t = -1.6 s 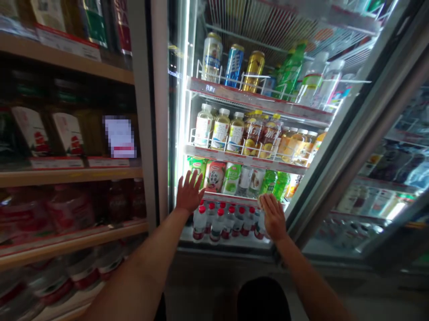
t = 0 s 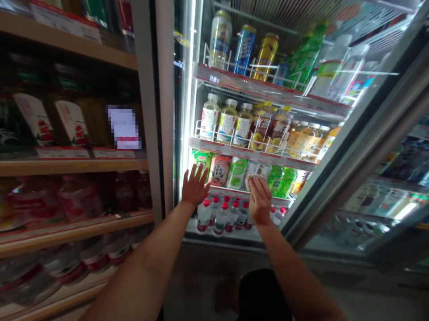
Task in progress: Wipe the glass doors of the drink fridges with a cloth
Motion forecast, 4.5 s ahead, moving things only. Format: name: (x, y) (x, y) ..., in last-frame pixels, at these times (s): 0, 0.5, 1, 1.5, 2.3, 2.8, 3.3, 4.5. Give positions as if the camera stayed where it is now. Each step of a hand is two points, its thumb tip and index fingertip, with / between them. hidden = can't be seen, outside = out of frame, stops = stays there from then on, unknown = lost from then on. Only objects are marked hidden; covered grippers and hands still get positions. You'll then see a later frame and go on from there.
small beige cleaning cloth: (254, 183) (235, 188) (221, 195) (221, 203) (256, 206) (274, 213) (292, 218) (242, 183)
right hand: (251, 195)/(249, 185) (236, 198)/(230, 187) (225, 203)/(217, 193) (225, 210)/(215, 202) (259, 212)/(251, 204) (276, 217)/(269, 209) (293, 219)/(289, 212) (241, 190)/(236, 179)

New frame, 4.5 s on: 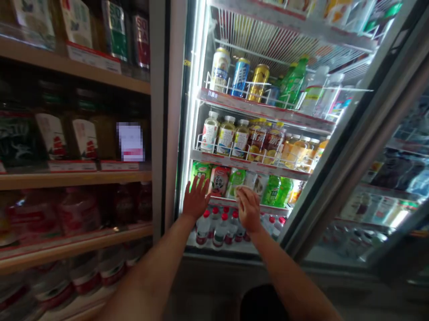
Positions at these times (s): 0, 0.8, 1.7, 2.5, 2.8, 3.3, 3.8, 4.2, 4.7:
small beige cleaning cloth: (242, 193) (205, 186) (192, 171) (201, 216) (200, 193) (210, 192) (224, 190) (234, 212) (236, 211)
left hand: (209, 193)/(209, 180) (206, 188)/(200, 178) (195, 184)/(200, 171) (200, 224)/(211, 213) (204, 205)/(210, 192) (209, 205)/(218, 191) (220, 205)/(232, 194) (229, 220)/(239, 217) (232, 216)/(242, 213)
right hand: (241, 199)/(236, 189) (208, 191)/(205, 181) (274, 172)/(277, 157) stops

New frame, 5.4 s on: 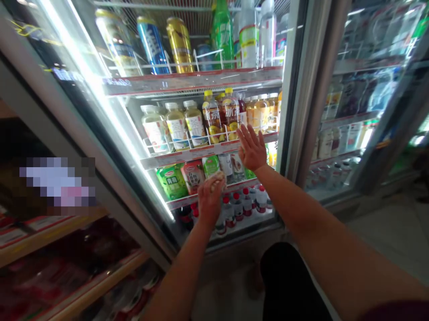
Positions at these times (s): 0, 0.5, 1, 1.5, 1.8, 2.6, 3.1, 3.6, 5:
small beige cleaning cloth: (217, 182) (220, 183) (224, 185) (226, 187) (228, 192) (231, 199) (232, 194) (223, 187) (185, 186)
left hand: (218, 194)/(225, 184) (220, 195)/(227, 184) (225, 196)/(233, 186) (227, 198)/(234, 189) (232, 201)/(238, 192) (233, 204)/(240, 195) (234, 198)/(241, 190) (223, 192)/(231, 184) (184, 191)/(192, 181)

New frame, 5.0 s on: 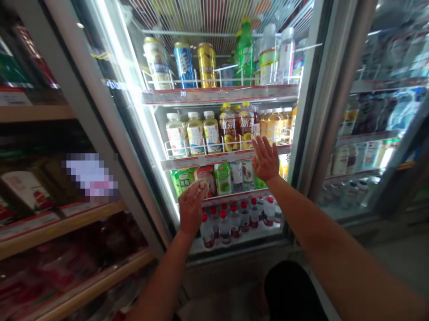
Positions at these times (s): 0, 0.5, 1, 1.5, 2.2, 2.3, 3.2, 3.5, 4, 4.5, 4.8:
small beige cleaning cloth: (198, 188) (187, 189) (182, 194) (188, 205) (184, 198) (172, 184) (172, 188) (157, 155) (157, 148) (162, 146) (182, 156)
left hand: (198, 194)/(206, 184) (187, 195)/(194, 184) (190, 200)/(188, 188) (189, 206)/(193, 201) (187, 203)/(190, 197) (178, 190)/(180, 184) (177, 190)/(178, 183) (167, 165)/(165, 154) (167, 160)/(165, 146) (173, 158)/(171, 142) (187, 164)/(190, 151)

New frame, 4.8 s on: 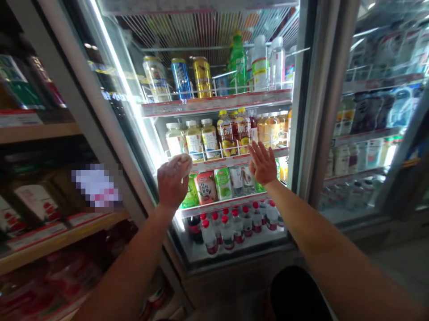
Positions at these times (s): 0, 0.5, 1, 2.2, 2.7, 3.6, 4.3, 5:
small beige cleaning cloth: (181, 164) (176, 158) (189, 163) (220, 151) (227, 149) (190, 119) (261, 80) (193, 109)
left hand: (186, 171)/(188, 159) (176, 165)/(182, 153) (191, 171)/(199, 162) (223, 166)/(213, 145) (190, 178)/(187, 163) (192, 179)/(189, 164) unknown
right hand: (251, 161)/(247, 146) (251, 162)/(247, 146) (251, 162)/(248, 147) (217, 156)/(221, 139) (235, 163)/(220, 155) (200, 127)/(182, 119) (257, 93)/(252, 73) (201, 122)/(182, 108)

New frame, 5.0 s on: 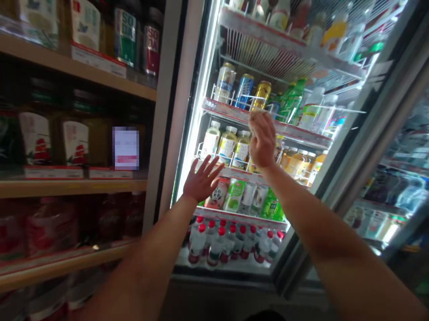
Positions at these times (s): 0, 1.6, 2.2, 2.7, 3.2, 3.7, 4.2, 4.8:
small beige cleaning cloth: (258, 120) hidden (221, 126) (297, 136) (332, 150) (245, 119) (266, 91) (343, 146)

